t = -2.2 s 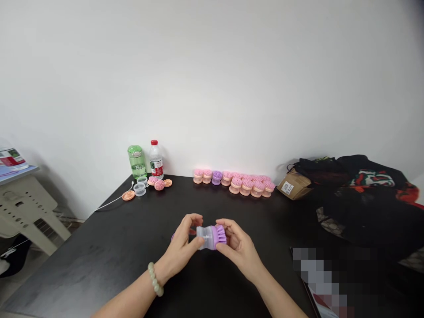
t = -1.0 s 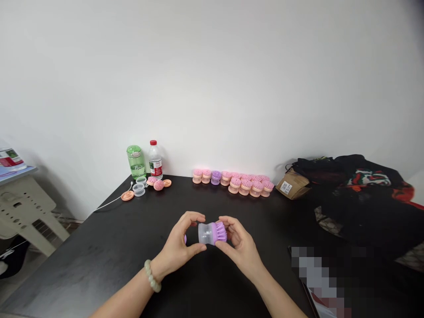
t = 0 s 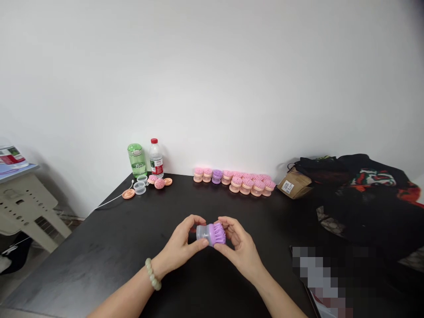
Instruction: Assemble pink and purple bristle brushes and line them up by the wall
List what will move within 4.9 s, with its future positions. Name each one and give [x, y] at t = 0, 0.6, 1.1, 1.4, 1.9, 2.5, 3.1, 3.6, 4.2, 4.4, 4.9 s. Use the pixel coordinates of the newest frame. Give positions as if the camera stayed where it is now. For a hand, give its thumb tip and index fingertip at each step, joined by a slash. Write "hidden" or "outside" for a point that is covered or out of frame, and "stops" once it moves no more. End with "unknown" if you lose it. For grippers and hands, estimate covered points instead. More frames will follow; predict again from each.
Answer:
purple bristle brush with clear body: [211, 234] [208, 237] [167, 204] [176, 210] [191, 225] [196, 230] [191, 228] [191, 231] [194, 233] [192, 228] [192, 227]
purple round cap: [183, 238] [183, 238] [183, 238] [186, 240] [212, 229] [210, 232] [204, 228] [204, 235] [208, 237] [205, 230] [205, 229]
left hand: [210, 242]/[207, 227] [206, 246]/[205, 231] [178, 207]/[169, 196] [185, 216]/[177, 203] [200, 239]/[192, 217] [206, 250]/[195, 226] [202, 244]/[193, 226] [195, 235]/[191, 233] [204, 257]/[196, 228] [202, 249]/[193, 224] [203, 246]/[193, 223]
right hand: [214, 242]/[217, 221] [212, 245]/[214, 221] [178, 257]/[174, 229] [186, 248]/[181, 228] [206, 240]/[207, 218] [199, 247]/[205, 221] [207, 240]/[203, 217] [215, 238]/[199, 228] [207, 246]/[207, 230] [208, 253]/[207, 217] [207, 243]/[209, 212]

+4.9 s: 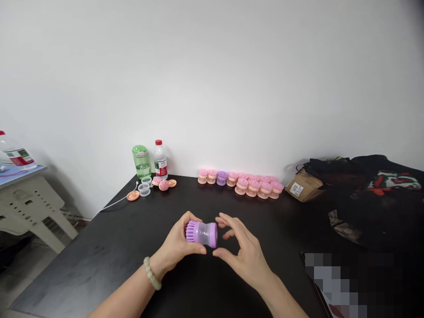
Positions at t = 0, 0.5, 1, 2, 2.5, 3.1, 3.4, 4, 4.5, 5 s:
purple bristle brush with clear body: [199, 232] [200, 234] [203, 236] [230, 185] stops
purple round cap: [213, 235] [214, 236] [215, 237] [228, 191] stops
clear plastic brush body: [146, 181] [146, 181] [146, 181] [146, 181] [146, 181] [146, 181] [160, 191] [196, 216] [213, 228] [213, 228]
clear plastic brush body: [144, 189] [144, 189] [144, 189] [144, 189] [144, 189] [160, 202] [168, 208] [188, 224] [196, 228] [196, 228]
pink bristle brush head: [164, 185] [164, 185] [164, 185] [164, 185] [164, 185] [164, 185] [164, 185] [164, 185] [168, 182] [187, 198]
left hand: [210, 252]/[199, 227] [211, 253]/[200, 228] [211, 251]/[203, 231] [195, 239]/[203, 216] [192, 234]/[195, 212] [152, 190]/[149, 179] [158, 189]/[155, 183] [188, 232]/[200, 210] [176, 192]/[178, 182] [190, 200]/[190, 193]
right hand: [216, 249]/[217, 216] [213, 246]/[212, 220] [215, 249]/[205, 225] [228, 191]/[234, 189] [223, 202]/[227, 198] [208, 243]/[211, 228] [208, 244]/[211, 229] [210, 242]/[211, 226] [214, 237]/[213, 217] [214, 233]/[217, 212]

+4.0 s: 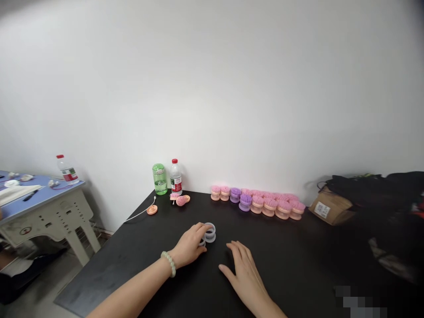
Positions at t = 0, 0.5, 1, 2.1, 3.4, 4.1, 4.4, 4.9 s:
clear plastic brush body: [209, 232] [227, 246] [227, 246] [225, 240] [228, 257] [228, 252] [232, 249] [232, 255]
clear plastic brush body: [201, 240] [209, 244] stops
pink bristle brush head: [181, 201] [182, 197] [200, 213] [242, 240] [237, 256] [244, 253] [247, 248] [250, 253]
left hand: [201, 248]/[212, 227] [190, 207]/[192, 197] [203, 216]/[203, 208] [227, 245]/[228, 232] [238, 259]/[241, 255] [241, 266]/[235, 245] [234, 258]/[231, 245] [242, 268]/[234, 248]
right hand: [224, 263]/[225, 245] [228, 257]/[227, 235] [227, 252]/[229, 229] [236, 249]/[244, 229] [235, 272]/[235, 245] [238, 261]/[239, 240] [240, 256]/[240, 240] [244, 257]/[243, 245]

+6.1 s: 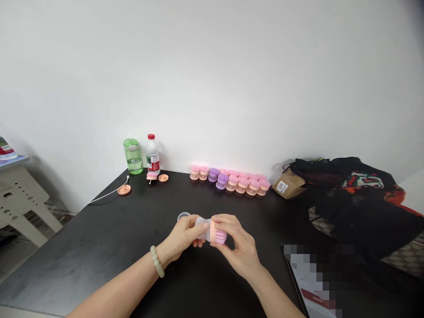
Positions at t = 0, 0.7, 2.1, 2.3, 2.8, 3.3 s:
clear plastic brush body: [203, 229] [206, 225] [210, 224] [210, 222] [209, 228] hidden
pink bristle brush head: [218, 233] [221, 233] [224, 225] [224, 223] [223, 226] [213, 229]
left hand: [211, 222]/[204, 234] [213, 228]/[213, 221] [209, 224]/[209, 216] [208, 226]/[210, 209] [213, 236]/[213, 225] [211, 239]/[211, 225]
right hand: [214, 237]/[214, 229] [212, 236]/[216, 223] [217, 230]/[221, 216] [217, 230]/[222, 213] [215, 230]/[222, 216] [207, 232]/[216, 217]

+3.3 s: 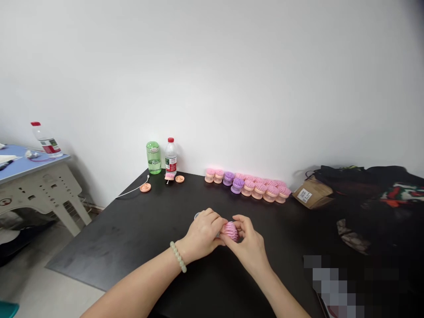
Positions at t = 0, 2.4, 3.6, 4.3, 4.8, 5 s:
clear plastic brush body: hidden [204, 201] [221, 214] [222, 216] stops
pink bristle brush head: [230, 231] [193, 195] [209, 211] stops
peach round cap: [180, 178] hidden [229, 221] stops
left hand: [227, 239]/[228, 226] [198, 196]/[199, 193] [219, 218]/[214, 211] [219, 220]/[213, 213] stops

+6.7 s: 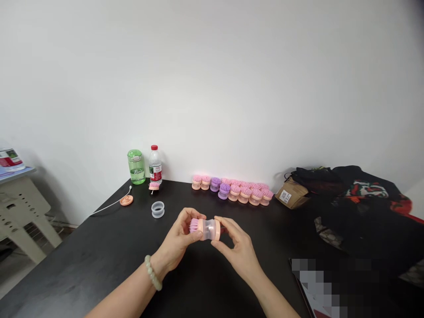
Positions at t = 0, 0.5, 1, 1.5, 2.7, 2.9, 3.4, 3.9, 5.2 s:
clear plastic brush body: [209, 230] [208, 234] [212, 234] [211, 232] [214, 232] [211, 232] [211, 231] [211, 233] [214, 238]
peach round cap: [217, 230] [216, 235] [219, 235] [218, 232] [222, 234] [219, 232] [218, 231] [219, 233] [220, 241]
left hand: [206, 230]/[202, 220] [203, 224]/[206, 226] [210, 241]/[206, 226] [211, 242]/[208, 224] [205, 236]/[206, 213] [207, 228]/[206, 227] [208, 232]/[207, 225] [208, 234]/[206, 217] [210, 247]/[210, 240]
right hand: [214, 237]/[213, 219] [222, 236]/[212, 225] [215, 236]/[215, 239] [214, 240]/[213, 225] [214, 240]/[213, 230] [214, 240]/[214, 228] [213, 236]/[213, 229] [216, 230]/[212, 233] [213, 233]/[210, 243]

